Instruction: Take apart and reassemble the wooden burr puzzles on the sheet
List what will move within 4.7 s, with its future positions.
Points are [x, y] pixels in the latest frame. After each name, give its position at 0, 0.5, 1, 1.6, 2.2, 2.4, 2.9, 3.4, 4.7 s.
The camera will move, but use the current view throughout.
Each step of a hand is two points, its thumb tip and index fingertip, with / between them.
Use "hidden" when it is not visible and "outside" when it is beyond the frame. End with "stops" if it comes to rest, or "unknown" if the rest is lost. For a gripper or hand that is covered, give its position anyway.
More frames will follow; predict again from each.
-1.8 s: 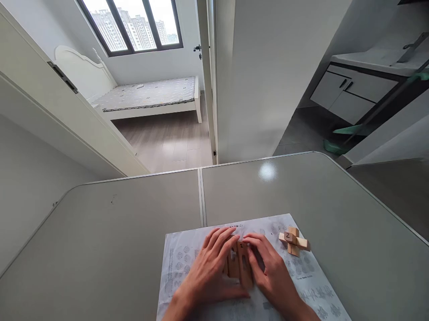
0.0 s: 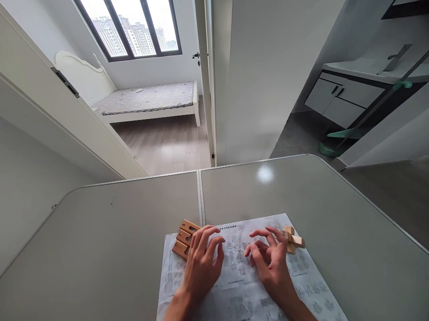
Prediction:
pale notched wooden burr stick: [294, 239] [294, 239] [271, 232] [250, 258] [234, 251] [235, 251] [235, 259] [237, 262] [232, 268]
pale notched wooden burr stick: [290, 243] [280, 236] [271, 229] [246, 253] [235, 255] [234, 257] [236, 265] [242, 268] [235, 254]
pale notched wooden burr stick: [294, 240] [283, 234] [272, 228] [250, 251] [236, 248] [238, 252] [240, 259] [242, 261] [243, 262]
left hand: [216, 242]/[224, 244] [217, 247]/[226, 251] [219, 249]/[228, 257] [242, 273]/[233, 237] [240, 274]/[231, 239] [243, 279]/[233, 238] [248, 290]/[234, 243] [256, 287]/[239, 246] [255, 287]/[236, 241]
right hand: [255, 244]/[264, 229] [267, 235]/[277, 223] [258, 240]/[257, 246] [266, 256]/[270, 275] [249, 253]/[240, 250] [243, 260]/[235, 260] [242, 268]/[236, 274] [248, 258]/[246, 264] [241, 266]/[243, 269]

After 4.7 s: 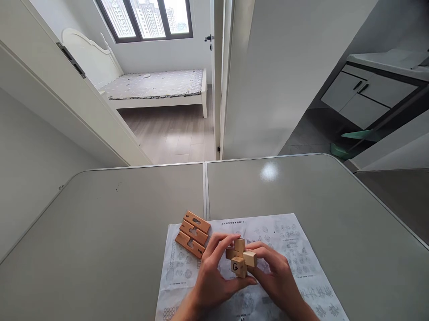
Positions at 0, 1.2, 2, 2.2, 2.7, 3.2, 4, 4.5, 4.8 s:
pale notched wooden burr stick: [239, 265] [234, 254] [228, 252] [224, 253] [224, 252] [231, 254] [235, 256] stops
pale notched wooden burr stick: [239, 250] [243, 246] [250, 268] hidden hidden hidden [248, 263] stops
pale notched wooden burr stick: [247, 259] [248, 258] [238, 247] [233, 248] [232, 249] [243, 261] [245, 273] [248, 273] [243, 286]
left hand: [258, 284]/[241, 237] [246, 264]/[243, 233] [228, 246]/[244, 238] [221, 239]/[239, 242] [223, 238]/[236, 248] [237, 255]/[248, 259] [245, 260]/[252, 248] [243, 254]/[243, 257] [246, 257]/[239, 262]
right hand: [245, 262]/[247, 265] [244, 260]/[249, 250] [238, 268]/[235, 255] [237, 265]/[232, 251] [238, 266]/[233, 250] [248, 264]/[248, 270] [245, 276]/[253, 287] [248, 277]/[255, 287] [242, 289]/[254, 306]

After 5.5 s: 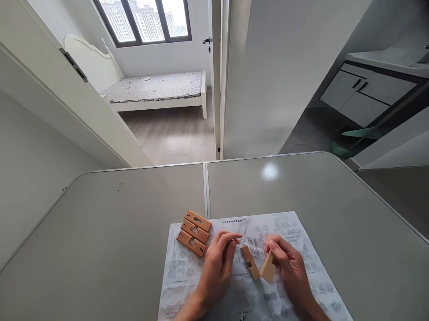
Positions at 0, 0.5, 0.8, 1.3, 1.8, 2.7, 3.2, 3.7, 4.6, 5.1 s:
pale notched wooden burr stick: hidden hidden hidden [242, 271] [230, 257] [211, 234] stops
pale notched wooden burr stick: [250, 262] [250, 262] [248, 263] [248, 270] [233, 254] [218, 228] stops
pale notched wooden burr stick: [269, 266] [261, 271] [259, 271] [254, 267] [237, 248] [224, 226] stops
left hand: [233, 244]/[243, 239] [236, 259]/[247, 236] [238, 259]/[250, 241] [254, 280]/[253, 241] [233, 251]/[242, 239] [241, 258]/[243, 258] [242, 267]/[236, 278] [249, 282]/[242, 291] [247, 281]/[239, 288] [247, 279]/[242, 287]
right hand: [269, 240]/[269, 256] [252, 244]/[257, 260] [250, 244]/[248, 251] [253, 245]/[246, 247] [250, 246]/[247, 246] [249, 247]/[245, 250] [249, 248]/[246, 249] [249, 248]/[245, 250] [249, 246]/[246, 249] [247, 248]/[247, 254]

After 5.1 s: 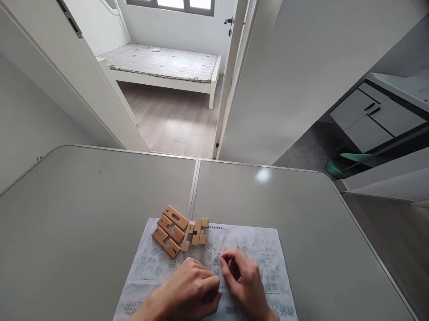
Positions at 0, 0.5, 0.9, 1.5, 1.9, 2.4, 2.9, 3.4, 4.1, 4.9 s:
left hand: [216, 291]/[208, 299] [217, 291]/[209, 302] [212, 302]/[204, 313] [174, 251]/[174, 228] [175, 250]/[175, 224] [175, 250]/[173, 224] [176, 245]/[171, 222] [178, 238]/[173, 215] [181, 229]/[171, 212] [180, 231]/[169, 215]

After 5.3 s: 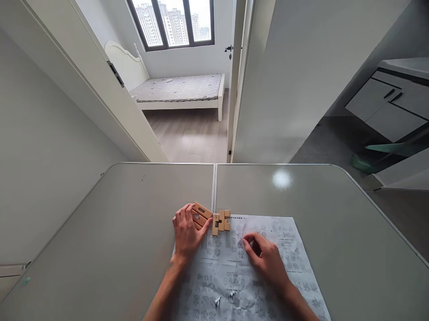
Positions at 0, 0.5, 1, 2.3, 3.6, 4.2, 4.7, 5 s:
brown slotted flat wooden piece: [203, 210] [197, 225] [215, 266] [233, 269] [231, 260] [233, 276] [232, 269] [233, 266]
brown slotted flat wooden piece: [200, 219] [193, 235] [207, 276] [223, 274] [222, 282] stops
brown slotted flat wooden piece: [198, 226] [190, 244] [200, 285] [212, 274] [200, 263] [200, 255] [209, 261] [216, 263]
left hand: [208, 217]/[196, 205] [201, 234]/[192, 218] [215, 281]/[211, 255] [214, 290]/[212, 252] [200, 266]/[196, 263] [197, 261]/[199, 262] [206, 268]/[207, 274] [212, 269]/[215, 277]
right hand: [243, 240]/[243, 246] [243, 241]/[243, 246] [244, 241]/[244, 246] [244, 243]/[244, 248] [236, 262]/[239, 267] [236, 261]/[237, 271] [234, 275]/[237, 271] [234, 271]/[242, 279]

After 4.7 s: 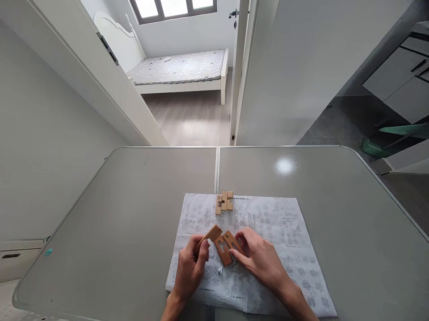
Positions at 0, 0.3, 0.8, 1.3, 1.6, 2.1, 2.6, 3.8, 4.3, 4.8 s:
brown slotted flat wooden piece: [233, 243] [234, 241] [238, 242] [238, 240] [238, 240] [239, 243] [235, 233] [235, 232] [236, 234] [230, 231]
brown slotted flat wooden piece: [211, 236] [217, 238] [217, 234] [223, 241] [227, 243] [228, 245] [229, 245] [227, 239] stops
left hand: [207, 242]/[208, 247] [214, 243]/[216, 249] [210, 237]/[216, 244] [217, 241]/[221, 250] [219, 243]/[221, 255] [220, 244]/[222, 257] [221, 245]/[225, 256] [220, 242]/[225, 247] stops
right hand: [234, 249]/[237, 245] [234, 245]/[242, 251] [238, 236]/[236, 247] [240, 234]/[239, 247] [240, 235]/[237, 247] [242, 234]/[238, 241] [240, 236]/[230, 230] [235, 247]/[232, 222] [234, 248]/[231, 224] [233, 249]/[229, 225]

